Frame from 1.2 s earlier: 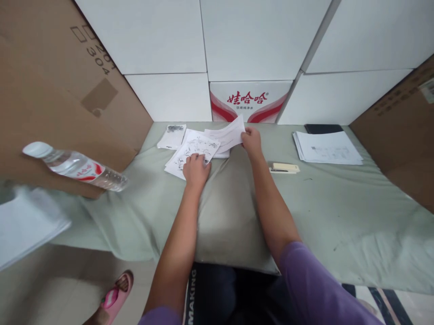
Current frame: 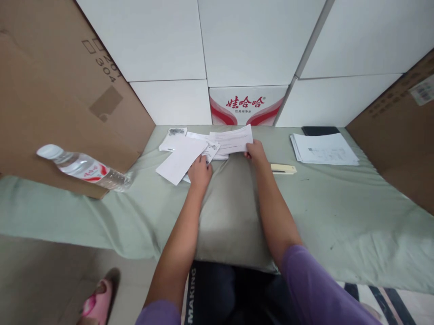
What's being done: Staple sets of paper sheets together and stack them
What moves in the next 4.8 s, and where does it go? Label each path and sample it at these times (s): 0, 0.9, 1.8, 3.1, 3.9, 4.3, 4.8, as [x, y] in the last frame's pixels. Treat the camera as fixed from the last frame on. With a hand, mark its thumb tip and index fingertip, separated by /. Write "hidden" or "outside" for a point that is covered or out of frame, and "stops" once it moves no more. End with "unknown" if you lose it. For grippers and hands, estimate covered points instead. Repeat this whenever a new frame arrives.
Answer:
paper set with printed text: [232, 141] [245, 120] [245, 153] [241, 164] [243, 156] [239, 175] [240, 183]
left hand: [209, 165]/[207, 157] [214, 162]/[212, 155] [217, 158]/[213, 165] [228, 165]/[223, 155] [226, 163]/[224, 157] [216, 167]/[220, 167] [233, 176]/[235, 172]
right hand: [246, 147]/[242, 144] [267, 120]/[263, 130] [280, 158]/[275, 172] [262, 170]/[258, 166] [261, 170]/[260, 171] [263, 172]/[266, 178] [297, 156]/[290, 157]

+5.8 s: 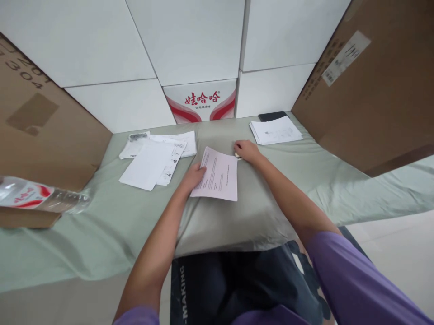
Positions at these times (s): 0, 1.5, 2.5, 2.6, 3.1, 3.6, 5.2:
paper set with printed text: [216, 175] [217, 176] [216, 177] [216, 177] [217, 177] [211, 172] [270, 129]
left hand: [206, 169]/[208, 168] [206, 168]/[209, 167] [207, 169]/[209, 167] [208, 169]/[209, 167] [207, 169]/[208, 168] [199, 164]/[199, 162] [202, 163]/[202, 164]
right hand: [237, 146]/[235, 150] [234, 144]/[230, 140] [229, 143]/[224, 136] [230, 143]/[224, 136] [232, 138]/[229, 135] [233, 129]/[231, 134] [268, 123]/[268, 118]

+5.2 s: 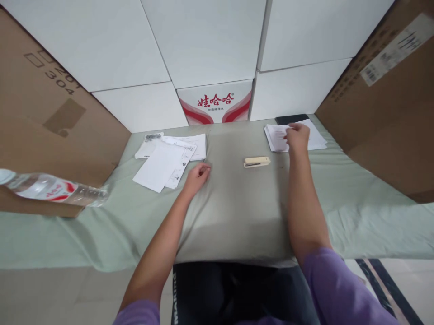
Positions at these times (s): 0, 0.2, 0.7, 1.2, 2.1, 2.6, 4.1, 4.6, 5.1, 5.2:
left hand: [209, 170]/[210, 169] [214, 175]/[215, 176] [216, 175]/[217, 176] [213, 173]/[214, 174] [181, 167]/[173, 160] [170, 162]/[171, 163] [182, 164]/[177, 159] [174, 163]/[175, 166] stops
right hand: [285, 128]/[285, 123] [229, 140]/[225, 138] [201, 157]/[200, 154] [198, 149]/[191, 149] [204, 154]/[199, 157] [198, 153]/[194, 155] unknown

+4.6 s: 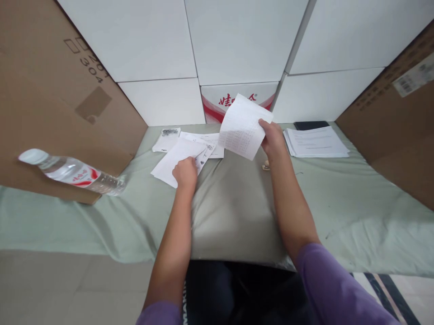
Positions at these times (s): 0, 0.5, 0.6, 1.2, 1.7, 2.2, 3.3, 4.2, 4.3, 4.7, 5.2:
paper set with printed table: [243, 127] [239, 133] [239, 133] [230, 135] [222, 144] [234, 136] [241, 174] [235, 174] stops
left hand: [193, 159]/[193, 162] [192, 160]/[192, 162] [193, 160]/[192, 163] [214, 161]/[213, 162] [222, 166]/[221, 169] [218, 156]/[201, 146] [229, 169]/[226, 155] [221, 159]/[220, 164] [222, 160]/[222, 160] [216, 156]/[215, 166] [222, 160]/[220, 154]
right hand: [258, 116]/[258, 116] [249, 121]/[250, 120] [249, 121]/[249, 120] [245, 129]/[245, 129] [229, 151]/[228, 143] [243, 137]/[246, 124] [249, 163]/[248, 155] [247, 163]/[243, 159] [247, 163]/[244, 159] [245, 165]/[241, 160] [244, 164]/[241, 161]

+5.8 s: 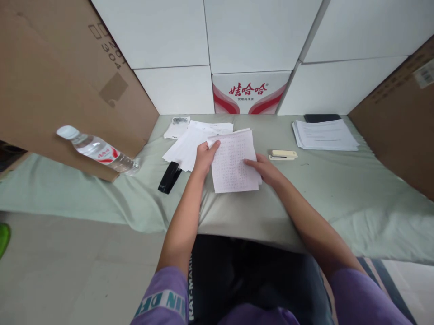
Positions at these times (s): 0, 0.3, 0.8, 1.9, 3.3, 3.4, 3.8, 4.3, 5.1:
left hand: [221, 141]/[221, 142] [220, 140]/[219, 140] [219, 140]/[217, 140] [174, 180]/[167, 172] stops
right hand: [244, 160]/[241, 156] [246, 161]/[241, 158] [245, 162]/[240, 157] [252, 158]/[250, 154] [245, 161]/[247, 155] stops

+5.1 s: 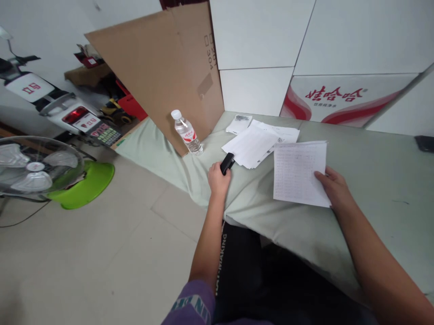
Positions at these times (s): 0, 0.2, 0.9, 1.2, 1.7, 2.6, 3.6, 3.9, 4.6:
paper set with printed table: [301, 173] [301, 173] [309, 181] [317, 185] [318, 187] [331, 189] [367, 193] stops
black stapler: [227, 163] [226, 164] [227, 162] [227, 163] [230, 164] [290, 155] [324, 163] [341, 173] [387, 177]
left hand: [227, 170]/[225, 165] [226, 170]/[223, 165] [229, 167]/[222, 165] [229, 168]/[223, 165] [234, 169]/[226, 165] [294, 155]/[291, 152] [325, 182]/[321, 156] [332, 191]/[333, 161] [327, 170]/[323, 155]
right hand: [312, 172]/[311, 167] [312, 172]/[311, 166] [326, 170]/[323, 168] [328, 172]/[324, 170] [332, 175]/[330, 172] [353, 181]/[356, 175] [317, 175]/[321, 162] [338, 172]/[338, 167] [386, 181]/[382, 173]

